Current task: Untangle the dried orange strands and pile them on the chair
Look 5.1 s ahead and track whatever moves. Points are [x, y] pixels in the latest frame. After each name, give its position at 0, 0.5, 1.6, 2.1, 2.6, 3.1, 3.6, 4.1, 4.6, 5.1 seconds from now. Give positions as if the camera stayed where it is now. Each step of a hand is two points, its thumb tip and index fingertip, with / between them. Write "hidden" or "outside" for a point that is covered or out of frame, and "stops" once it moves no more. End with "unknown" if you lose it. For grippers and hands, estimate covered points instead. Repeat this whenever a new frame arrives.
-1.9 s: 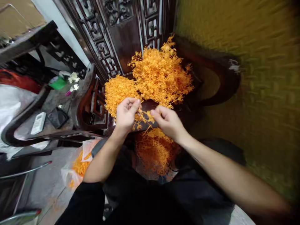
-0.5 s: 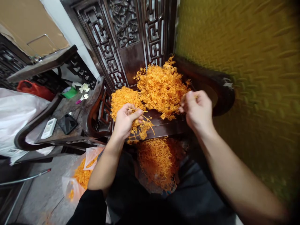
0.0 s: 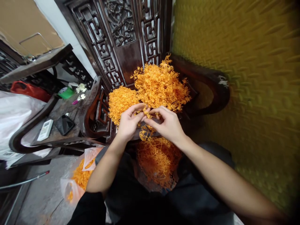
dried orange sprig: [147, 122] [147, 121] [142, 129] [145, 124] [146, 123] [143, 126] [137, 123] [144, 130] [132, 135] [139, 130]
left hand: [146, 114]/[144, 106] [152, 118]/[144, 104] [144, 110]/[135, 101] [148, 114]/[143, 103] [151, 114]/[147, 105] [142, 118]/[140, 106] [126, 113]/[122, 102] [122, 113]/[120, 103] [127, 108]/[125, 102] [141, 111]/[139, 106]
right hand: [147, 118]/[149, 115] [149, 115]/[152, 119] [156, 112]/[156, 118] [156, 113]/[155, 115] [148, 118]/[151, 123] [146, 119]/[147, 120] [181, 97]/[184, 102] [164, 115]/[158, 112] [145, 129]/[148, 133] [144, 127]/[144, 127]

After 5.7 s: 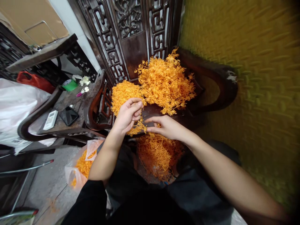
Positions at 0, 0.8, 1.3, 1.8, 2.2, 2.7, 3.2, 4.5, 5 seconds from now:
dried orange sprig: [139, 126] [161, 115] [157, 116] [157, 119] [156, 115] [144, 116] [154, 113] [154, 126] [142, 134]
left hand: [144, 103]/[141, 101] [159, 118]/[157, 112] [156, 119]/[154, 121] [160, 117]/[157, 114] [161, 110]/[154, 109] [151, 106]/[148, 100] [162, 109]/[159, 119] [165, 131]/[152, 137] [161, 118]/[154, 128]
right hand: [147, 129]/[144, 123] [157, 111]/[159, 111] [154, 117]/[155, 114] [194, 92]/[190, 99] [159, 108]/[158, 113] [173, 105]/[170, 107] unknown

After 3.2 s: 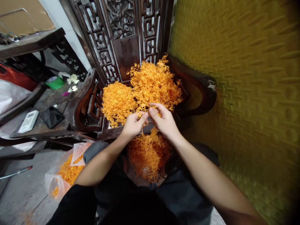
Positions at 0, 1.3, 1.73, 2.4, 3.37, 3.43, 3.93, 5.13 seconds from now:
dried orange sprig: [143, 116] [143, 130] [131, 138] [152, 144] [170, 182] [175, 189] hidden hidden
dried orange sprig: hidden hidden hidden hidden hidden hidden [163, 116] [145, 117]
left hand: [151, 113]/[148, 122] [153, 135]/[141, 141] [150, 122]/[143, 131] [165, 170]/[159, 165] [167, 192]/[160, 190] [171, 199]/[163, 194] [117, 128]/[125, 135] [148, 119]/[140, 118]

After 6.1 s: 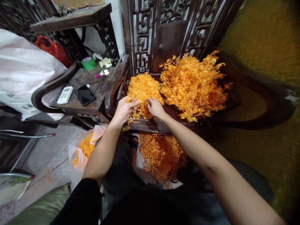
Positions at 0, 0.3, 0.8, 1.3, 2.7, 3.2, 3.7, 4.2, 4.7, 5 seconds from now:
dried orange sprig: [132, 111] [133, 110] [139, 112] [149, 114] [150, 122] [152, 117] [157, 116] [161, 117] [160, 120] [155, 120]
left hand: [140, 103]/[133, 102] [142, 104]/[135, 103] [149, 106]/[141, 106] [152, 115]/[146, 114] [154, 124]/[148, 121] [156, 120]/[152, 117] [162, 120]/[153, 115] [168, 125]/[159, 120] [170, 117]/[161, 122] [163, 122]/[156, 126]
right hand: [146, 105]/[145, 103] [152, 93]/[148, 90] [149, 94]/[151, 99] [175, 106]/[170, 101] unknown

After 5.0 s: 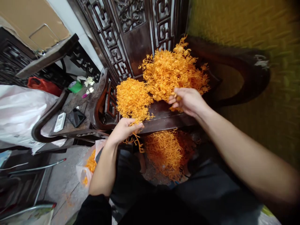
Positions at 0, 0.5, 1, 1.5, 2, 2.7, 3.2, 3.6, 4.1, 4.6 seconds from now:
dried orange sprig: [137, 125] [141, 125] [143, 126] [145, 126] [140, 132] [144, 128] [149, 129] [149, 127] [141, 125] [146, 124]
left hand: [144, 124]/[141, 130] [145, 128]/[144, 132] [149, 131]/[149, 137] [150, 131]/[150, 137] [150, 133]/[149, 140] [146, 111]/[153, 125] [152, 120]/[157, 137] [154, 120]/[155, 136] [133, 106]/[146, 114] [145, 113]/[151, 110]
right hand: [170, 87]/[174, 93] [157, 105]/[152, 101] unknown

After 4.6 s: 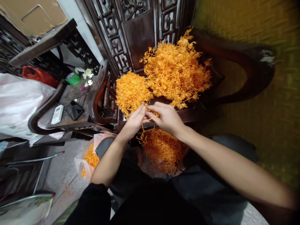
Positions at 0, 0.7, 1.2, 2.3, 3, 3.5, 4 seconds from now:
dried orange sprig: [146, 119] [147, 118] [149, 112] [101, 106] [116, 113] [143, 128] hidden
left hand: [146, 107]/[152, 104] [138, 97]/[144, 100] [140, 96]/[148, 92] [82, 97]/[99, 98] [93, 95]/[113, 94] [120, 99]/[132, 103] [138, 121]/[137, 125]
right hand: [147, 112]/[143, 109] [179, 79]/[182, 87] [150, 108]/[146, 107] [145, 105]/[146, 107] [130, 90]/[131, 89] [145, 113]/[139, 99] [169, 139]/[172, 138]

